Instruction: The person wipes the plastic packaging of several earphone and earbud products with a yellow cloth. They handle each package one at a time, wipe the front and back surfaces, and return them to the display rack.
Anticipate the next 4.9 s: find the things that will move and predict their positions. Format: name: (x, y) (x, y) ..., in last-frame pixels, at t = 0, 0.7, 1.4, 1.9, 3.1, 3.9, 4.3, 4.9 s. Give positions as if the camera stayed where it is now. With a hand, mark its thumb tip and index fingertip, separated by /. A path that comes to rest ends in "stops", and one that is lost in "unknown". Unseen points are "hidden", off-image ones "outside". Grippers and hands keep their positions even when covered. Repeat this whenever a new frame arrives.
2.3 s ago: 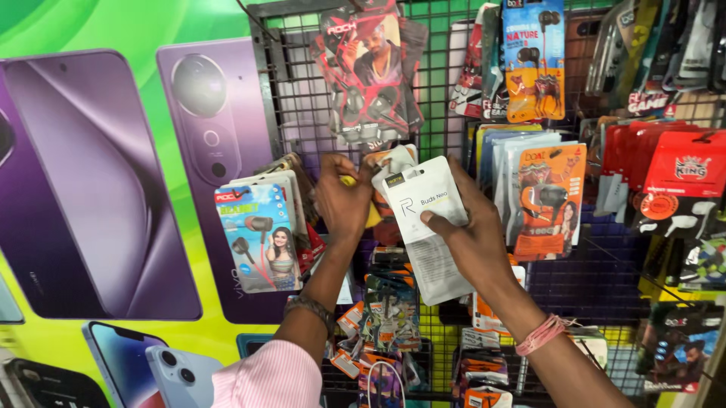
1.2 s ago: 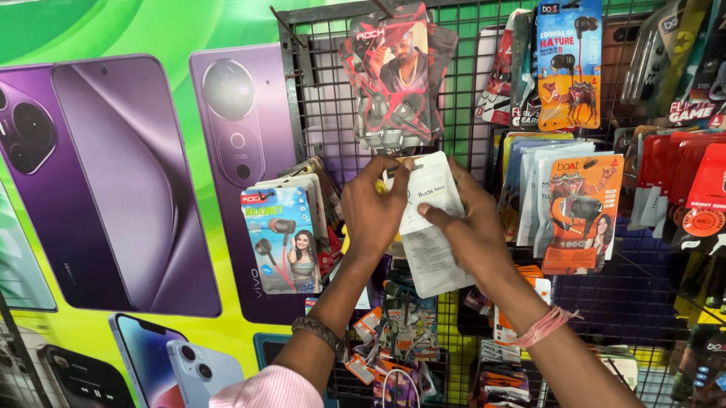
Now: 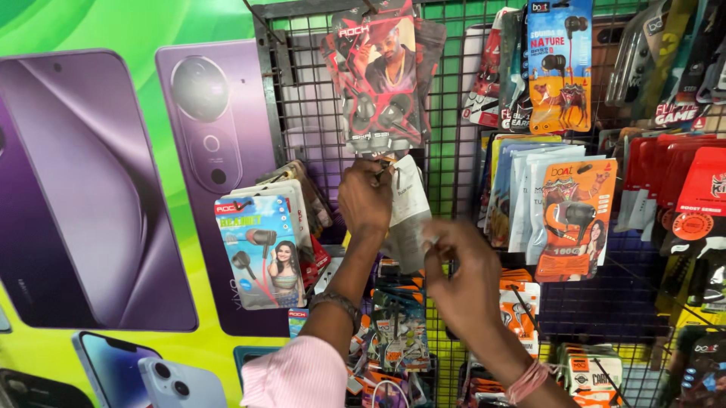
white and grey Buds Neo package: (408, 213) (390, 207) stops
yellow cloth: (299, 243) (202, 225) hidden hidden hidden hidden (339, 362) (385, 372)
blue Rock headset package: (261, 252) (259, 240) (265, 259) (258, 257) (212, 196) (316, 328) (385, 368) (382, 368)
white and red One Plus Comfortable earphones package: hidden hidden (218, 257) (206, 220) (269, 263) (268, 296) hidden hidden
left hand: (391, 169)/(378, 170) (234, 206)/(180, 183) (244, 229)/(242, 211) (234, 215)/(252, 215) (211, 210)/(223, 206) (294, 285)/(301, 286) (336, 368)/(335, 336) outside/(401, 358)
right hand: (432, 252)/(427, 231) (267, 229)/(320, 178) (272, 235)/(281, 212) (277, 225)/(291, 187) (281, 189)/(273, 185) (332, 372)/(326, 342) outside/(384, 388) outside/(414, 373)

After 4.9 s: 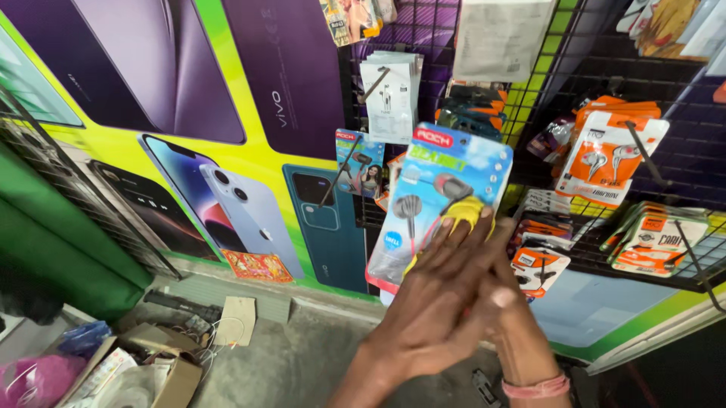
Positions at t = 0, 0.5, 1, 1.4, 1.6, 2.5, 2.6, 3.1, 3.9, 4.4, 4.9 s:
yellow cloth: (463, 218) (423, 191) (392, 198) (382, 252) (340, 247) (428, 222) (411, 217) (406, 224) (396, 255) (351, 252) (387, 263)
blue Rock headset package: (440, 210) (416, 211) (428, 235) (416, 236) (362, 230) (450, 229) (451, 228) (442, 237) (432, 240) (371, 229) hidden
white and red OnePlus Never Settle package: hidden (472, 218) (470, 236) (482, 238) (480, 242) (492, 184) (494, 183) (470, 189) (488, 248) (498, 251) (450, 270)
white and red OnePlus Never Settle package: hidden hidden hidden hidden hidden hidden hidden hidden (515, 220) (446, 244) (401, 236)
left hand: (491, 276)/(488, 203) (435, 236)/(442, 180) (449, 230)/(408, 175) (426, 238)/(398, 223) (367, 228)/(357, 217) (461, 273)/(442, 213) (443, 256)/(420, 201) (438, 244)/(412, 197) (401, 241)/(395, 246) (346, 242)/(338, 226) (392, 264)/(405, 255)
right hand: (467, 263)/(477, 219) (444, 271)/(443, 234) (448, 287)/(451, 237) (473, 252)/(468, 234) (487, 246)/(484, 234) (473, 245)/(464, 233) (473, 242)/(465, 224) (462, 244)/(450, 235) (467, 261)/(472, 235) (515, 260)/(512, 242) (476, 268)/(463, 253)

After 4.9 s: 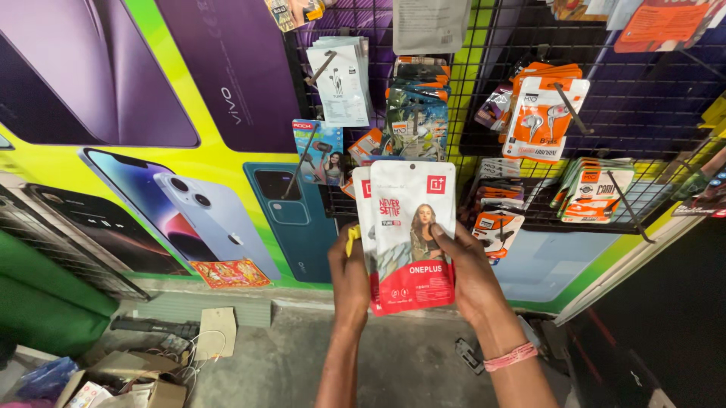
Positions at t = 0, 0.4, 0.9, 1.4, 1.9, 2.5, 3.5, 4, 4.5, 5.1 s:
yellow cloth: (353, 238) (417, 220) (415, 200) (382, 203) (395, 185) (418, 165) (512, 127) (437, 119) (414, 123) (354, 130)
white and red OnePlus Never Settle package: (413, 235) (421, 220) (414, 226) (402, 232) (413, 223) (439, 192) (517, 99) (475, 102) (453, 88) (374, 103)
white and red OnePlus Never Settle package: (363, 210) (370, 186) (368, 193) hidden hidden hidden (437, 63) (410, 59) (508, 115) (506, 106)
white and red One Plus Comfortable earphones package: hidden hidden hidden hidden hidden hidden hidden (557, 67) (564, 72) (603, 87)
left hand: (358, 238)/(369, 227) (431, 252)/(420, 205) (428, 239)/(417, 195) (398, 229)/(366, 190) (406, 212)/(377, 173) (432, 195)/(397, 144) (530, 152)/(477, 86) (442, 120)/(417, 110) (421, 114)/(420, 105) (362, 124)/(356, 115)
right hand: (435, 228)/(423, 217) (444, 222)/(434, 215) (441, 235)/(432, 212) (417, 230)/(411, 211) (432, 224)/(429, 204) (459, 198)/(452, 180) (542, 123)/(533, 100) (525, 111)/(514, 98) (498, 129)/(500, 110) (556, 125)/(551, 110)

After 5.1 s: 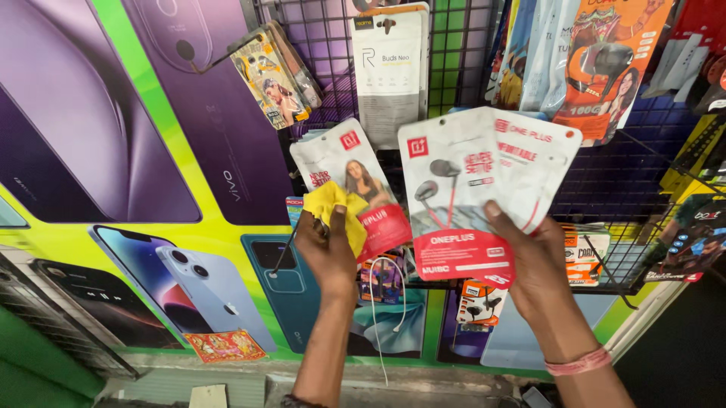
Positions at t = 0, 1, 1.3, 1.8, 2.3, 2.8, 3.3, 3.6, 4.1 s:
yellow cloth: (336, 212) (404, 176) (466, 235) (395, 239) (511, 270) (427, 227) (411, 202) (394, 214) (345, 272)
white and red OnePlus Never Settle package: (456, 195) (423, 234) (445, 206) (428, 237) (476, 246) (457, 251) (447, 260) (444, 254) (387, 244)
white and red One Plus Comfortable earphones package: (528, 181) (465, 215) (516, 195) (501, 211) (447, 211) (477, 168) (464, 173) (465, 170) (464, 244)
left hand: (342, 207)/(338, 200) (412, 192)/(393, 153) (472, 286)/(463, 228) (408, 236)/(382, 219) (497, 297)/(497, 248) (419, 250)/(428, 207) (435, 239)/(416, 196) (437, 250)/(391, 211) (374, 242)/(373, 236)
right hand: (494, 211)/(492, 198) (449, 243)/(443, 230) (484, 224)/(477, 218) (483, 237)/(472, 235) (497, 271)/(478, 264) (468, 234)/(453, 233) (460, 247)/(446, 249) (464, 245)/(453, 241) (477, 245)/(471, 239)

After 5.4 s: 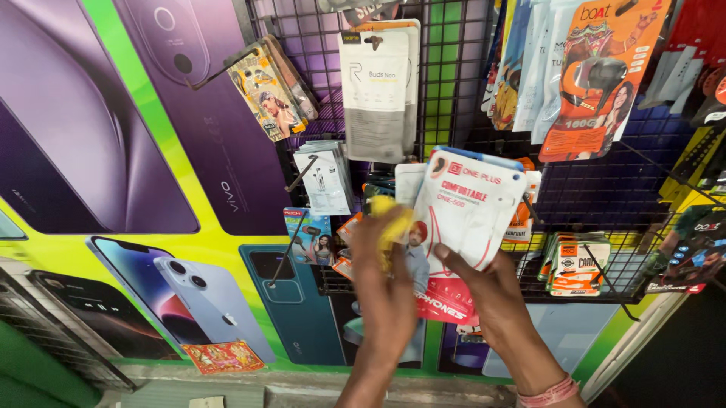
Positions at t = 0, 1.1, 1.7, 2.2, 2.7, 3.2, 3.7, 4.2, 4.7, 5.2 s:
yellow cloth: (391, 227) (393, 189) (394, 260) (359, 259) (373, 260) (473, 235) (347, 220) (289, 226) (263, 227) (257, 227)
blue Rock headset package: (482, 156) (461, 157) (513, 169) (486, 232) (458, 232) (421, 240) (439, 252) (354, 263) (329, 254) (325, 254)
white and red OnePlus Never Settle package: (410, 187) hidden hidden hidden hidden hidden hidden (389, 218) (376, 251) (373, 247)
white and red One Plus Comfortable earphones package: (459, 236) (460, 238) (459, 237) (407, 228) (400, 221) (366, 240) (379, 246) hidden hidden hidden
left hand: (403, 249)/(400, 210) (429, 214)/(396, 174) (438, 246)/(410, 238) (387, 235)/(383, 239) (393, 235)/(407, 246) (462, 222)/(439, 169) (339, 210)/(345, 192) (314, 193)/(313, 195) (291, 200)/(295, 204) (283, 200)/(283, 207)
right hand: (443, 254)/(443, 239) (450, 267)/(449, 248) (450, 259)/(458, 234) (470, 251)/(471, 243) (461, 252)/(462, 233) (446, 265)/(437, 261) (445, 267)/(447, 258) (382, 243)/(375, 243) (373, 241)/(364, 241) (365, 241)/(361, 239)

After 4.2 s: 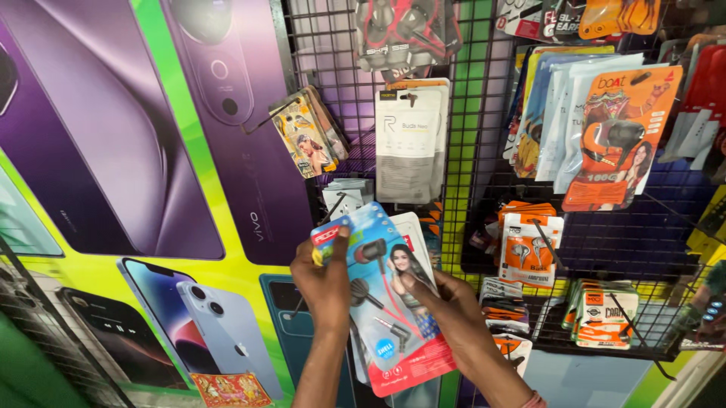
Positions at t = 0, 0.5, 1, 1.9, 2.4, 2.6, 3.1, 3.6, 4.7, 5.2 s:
yellow cloth: (319, 257) (294, 256) (288, 256) (286, 246) (284, 241) (286, 242) (291, 246) (287, 251) (278, 255) (279, 229)
blue Rock headset package: (381, 297) (356, 286) (351, 286) (343, 266) (321, 215) stops
white and red OnePlus Never Settle package: (413, 255) (399, 286) (395, 282) (437, 340) (401, 275) (365, 267) (383, 282) (378, 289) (367, 291) (384, 288)
white and red One Plus Comfortable earphones package: hidden hidden hidden hidden (336, 264) (314, 275) (325, 275) (325, 277) (312, 282) (321, 256)
left hand: (344, 227)/(343, 229) (321, 233)/(325, 236) (314, 232)/(313, 239) (329, 224)/(319, 224) (312, 223)/(289, 224) (295, 223)/(317, 240) (303, 222)/(313, 232) (300, 227)/(303, 240) (305, 237)/(287, 242) (300, 222)/(280, 214)
right hand: (406, 279)/(398, 278) (397, 276)/(387, 276) (388, 276)/(383, 273) (434, 322)/(430, 319) (424, 262)/(410, 261) (381, 250)/(371, 254) (400, 264)/(390, 263) (396, 272)/(385, 273) (374, 271)/(371, 280) (390, 268)/(388, 272)

